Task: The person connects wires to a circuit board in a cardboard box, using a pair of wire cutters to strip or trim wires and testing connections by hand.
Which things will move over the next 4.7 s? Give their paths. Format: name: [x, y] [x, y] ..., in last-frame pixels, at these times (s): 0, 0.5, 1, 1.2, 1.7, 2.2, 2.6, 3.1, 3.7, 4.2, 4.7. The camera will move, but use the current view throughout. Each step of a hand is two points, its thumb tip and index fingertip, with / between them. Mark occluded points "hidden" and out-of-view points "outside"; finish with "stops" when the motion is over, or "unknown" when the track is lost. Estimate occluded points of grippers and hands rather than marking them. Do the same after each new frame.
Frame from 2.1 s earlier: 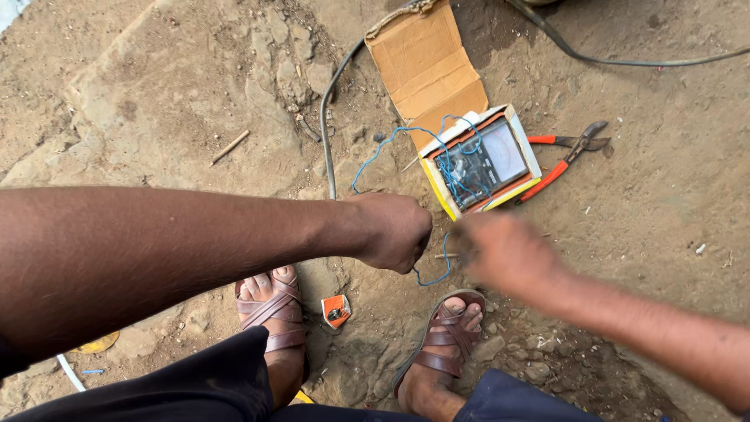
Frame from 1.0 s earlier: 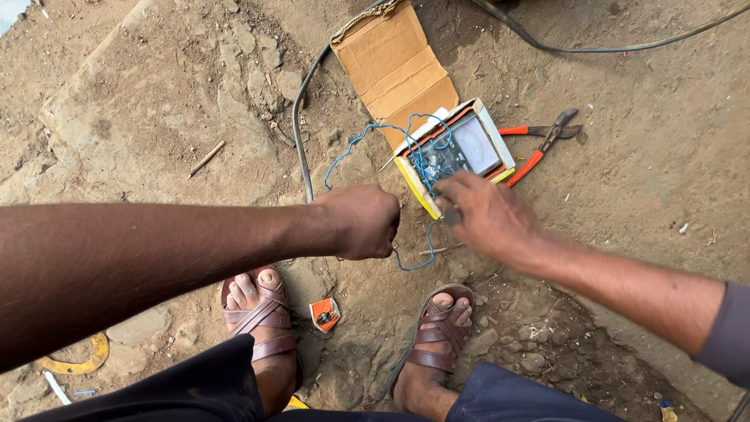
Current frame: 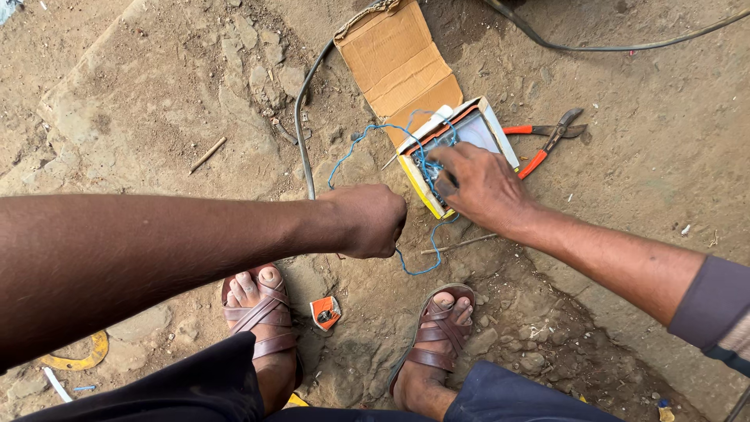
blue test lead wire: [349, 150] [345, 150] [344, 153] [346, 153] [339, 163] stops
blue test lead wire: [438, 256] [438, 259] [435, 261] [434, 262] [399, 232] stops
left hand: [381, 245]/[382, 241] [379, 249]/[381, 246] [385, 260]/[381, 246] [383, 259]/[377, 248] [386, 224]/[393, 214] [393, 213]/[401, 196] [405, 190]/[410, 166] [400, 198]/[411, 168] [395, 208]/[408, 184] [393, 208]/[404, 185] [400, 222]/[424, 191]
right hand: [442, 177]/[437, 153] [425, 174]/[437, 168] [425, 167]/[423, 150] [425, 165]/[431, 155] [426, 165]/[435, 153] [432, 169]/[435, 158] [421, 165]/[433, 159] [422, 161]/[428, 153] [421, 172]/[430, 161] [431, 161]/[444, 160] [430, 168]/[438, 162]

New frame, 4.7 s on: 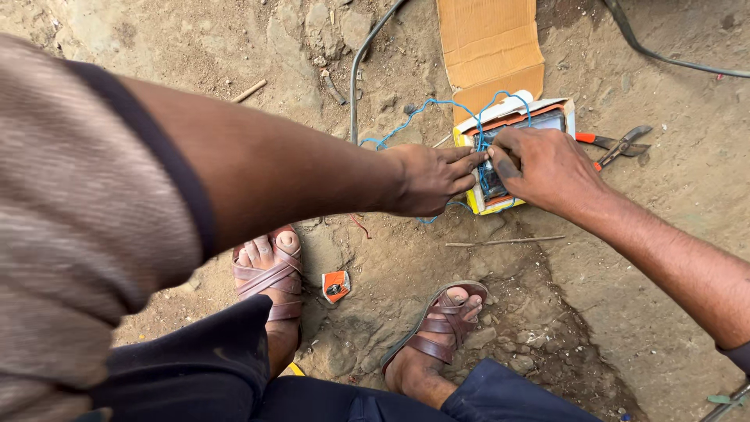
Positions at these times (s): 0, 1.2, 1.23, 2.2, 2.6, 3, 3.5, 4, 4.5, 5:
blue test lead wire: [395, 130] [395, 130] [395, 130] [395, 130] [395, 130] [395, 130] [395, 130] [395, 130] [395, 130] [417, 150]
blue test lead wire: [450, 204] [450, 204] [450, 204] [450, 204] [450, 204] [450, 204] [450, 204] [450, 204] [450, 204] [502, 224]
left hand: [443, 204]/[475, 176] [434, 201]/[449, 171] [435, 201]/[449, 171] [412, 209]/[416, 194] [419, 204]/[426, 183] [407, 200]/[408, 188] [411, 206]/[411, 206] [417, 206]/[429, 190] [407, 208]/[406, 204] [440, 230]/[445, 224]
right hand: [493, 154]/[502, 149] [489, 149]/[492, 139] [490, 150]/[492, 140] [488, 168]/[475, 144] [493, 160]/[494, 147] [484, 149]/[487, 140] [492, 164]/[491, 155] [499, 235]/[479, 180] [499, 232]/[495, 173] [461, 266]/[464, 244]

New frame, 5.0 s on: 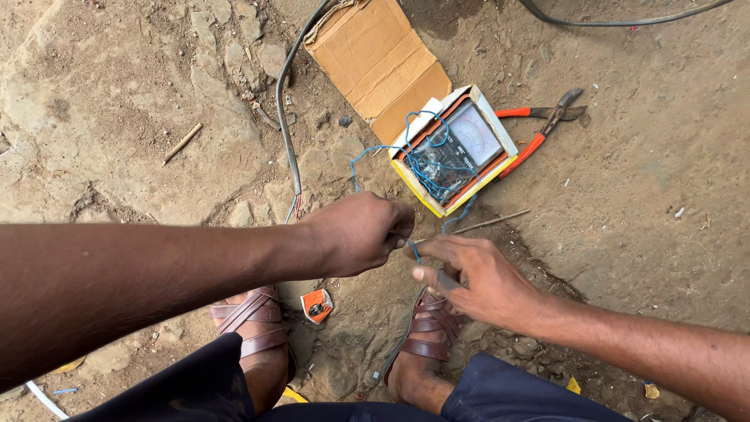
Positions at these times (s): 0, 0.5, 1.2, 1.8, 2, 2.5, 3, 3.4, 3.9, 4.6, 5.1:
blue test lead wire: [354, 171] [346, 167] [348, 170] [351, 168] [356, 159] [355, 161] [355, 167] [355, 151] [348, 169] [359, 231] [361, 149]
blue test lead wire: [445, 226] [445, 226] [438, 223] [441, 220] [441, 219] [443, 220] [450, 219] [456, 207] [449, 204] [473, 196] [473, 189]
left hand: [390, 244]/[395, 237] [387, 244]/[384, 244] [391, 240]/[396, 241] [399, 241]/[394, 243] [400, 244]/[398, 220] [390, 232]/[398, 231] [406, 243]/[404, 243] [387, 223]/[393, 215] [410, 246]/[404, 207] [402, 214]/[398, 215] [415, 226]/[404, 219]
right hand: [414, 276]/[418, 251] [421, 265]/[429, 274] [414, 258]/[422, 272] [416, 252]/[421, 264] [420, 250]/[412, 251] [419, 253]/[433, 270] [415, 253]/[420, 250] [431, 245]/[435, 239] [419, 240]/[419, 242] [436, 241]/[444, 238] [435, 227]/[441, 222]

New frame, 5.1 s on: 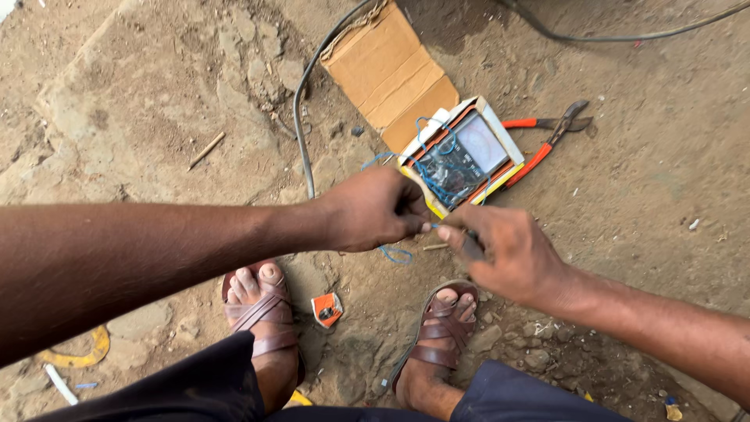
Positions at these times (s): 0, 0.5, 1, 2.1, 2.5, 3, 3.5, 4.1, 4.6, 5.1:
blue test lead wire: [480, 199] [486, 188] [465, 221] [440, 225] [428, 259] [437, 264] [431, 253] [447, 205] [448, 209] [457, 198]
grey electrical cable: [296, 105] [296, 105] [296, 105] [322, 81] [306, 119] [301, 128] [306, 129] [299, 128] [297, 124] [294, 124]
left hand: [424, 236]/[414, 230] [413, 218]/[405, 214] [359, 229]/[343, 200] [444, 73]/[435, 122] [409, 262]/[408, 253] [424, 245]/[419, 237] [446, 234]/[424, 236] [437, 219]/[430, 219] [435, 221]/[441, 218] [447, 201]/[455, 197]
right hand: [443, 237]/[450, 232] [447, 233]/[452, 227] [451, 286]/[436, 270] [433, 269]/[431, 260] [438, 245]/[439, 236] [452, 236]/[455, 223] [453, 216]/[451, 206] [463, 212]/[466, 193] [460, 214]/[465, 198] [474, 202]/[476, 177]

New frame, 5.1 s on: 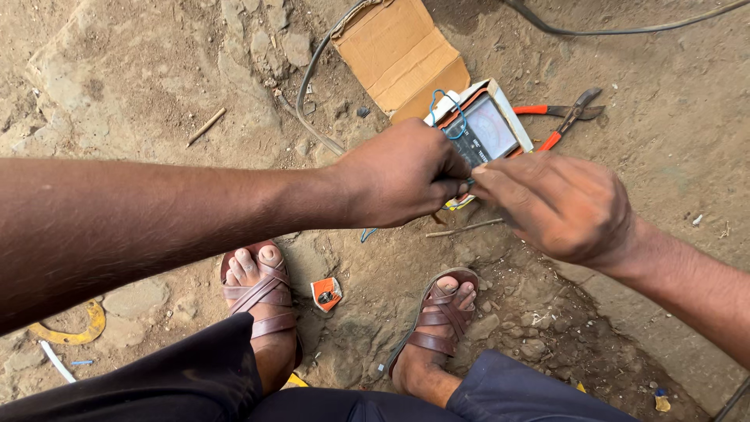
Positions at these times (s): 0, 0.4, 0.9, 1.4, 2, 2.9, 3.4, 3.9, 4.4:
blue test lead wire: [367, 233] [367, 233] [367, 233] [367, 233] [389, 207] [440, 196] [435, 197] [443, 192] [449, 188]
blue test lead wire: [466, 188] [479, 200] [440, 202] [447, 203] [439, 202] [445, 176] [441, 178] [442, 172] [457, 167]
grey electrical cable: [300, 103] [299, 102] [304, 59] [307, 57] [296, 61] [310, 51] [310, 53] [314, 57] [317, 59]
left hand: [456, 191]/[463, 186] [471, 173]/[465, 169] [439, 169]/[441, 166] [435, 175]/[426, 178] [433, 171]/[426, 175] [417, 186]/[422, 186] [423, 181]/[420, 180] [405, 209]/[404, 187] [389, 236]/[424, 178]
right hand: [484, 192]/[487, 166] [496, 157]/[501, 146] [412, 267]/[415, 250] [328, 244]/[346, 205] [369, 233]/[374, 226] [455, 197]/[447, 199] [452, 200]/[447, 201] [458, 192]/[451, 192] [462, 209]/[457, 208]

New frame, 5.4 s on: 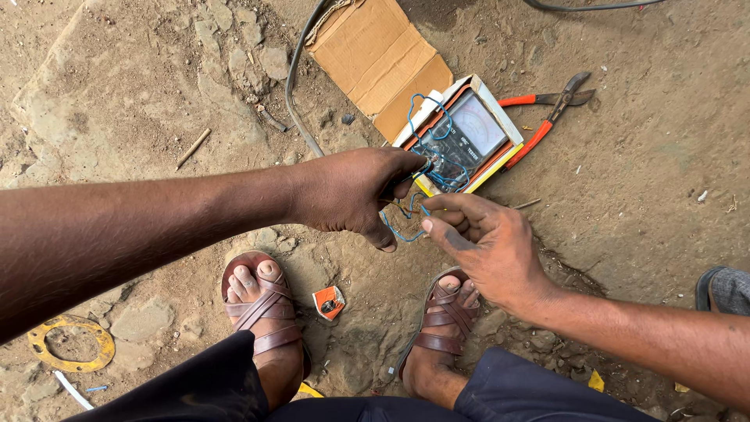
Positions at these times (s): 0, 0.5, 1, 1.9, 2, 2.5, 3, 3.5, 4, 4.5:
blue test lead wire: [408, 237] [406, 232] [401, 223] [412, 206] [408, 211] [409, 212] [435, 229] [404, 243] [409, 239] [435, 251]
blue test lead wire: [441, 182] [444, 180] [444, 178] [448, 180] [448, 182] [449, 183] [445, 195] stops
left hand: [384, 252]/[413, 181] [383, 253]/[424, 173] [382, 251]/[423, 173] [380, 251]/[419, 181] [382, 249]/[419, 180] [390, 242]/[410, 192] [389, 241]/[412, 187] [393, 235]/[399, 193] [391, 235]/[403, 187] [386, 230]/[398, 188]
right hand: [429, 227]/[427, 206] [423, 227]/[418, 200] [412, 230]/[419, 204] [419, 238]/[413, 219] [420, 244]/[412, 223] [419, 244]/[417, 226] [435, 272]/[428, 250] [421, 254]/[419, 236] [406, 252]/[404, 232] [402, 258]/[402, 243]

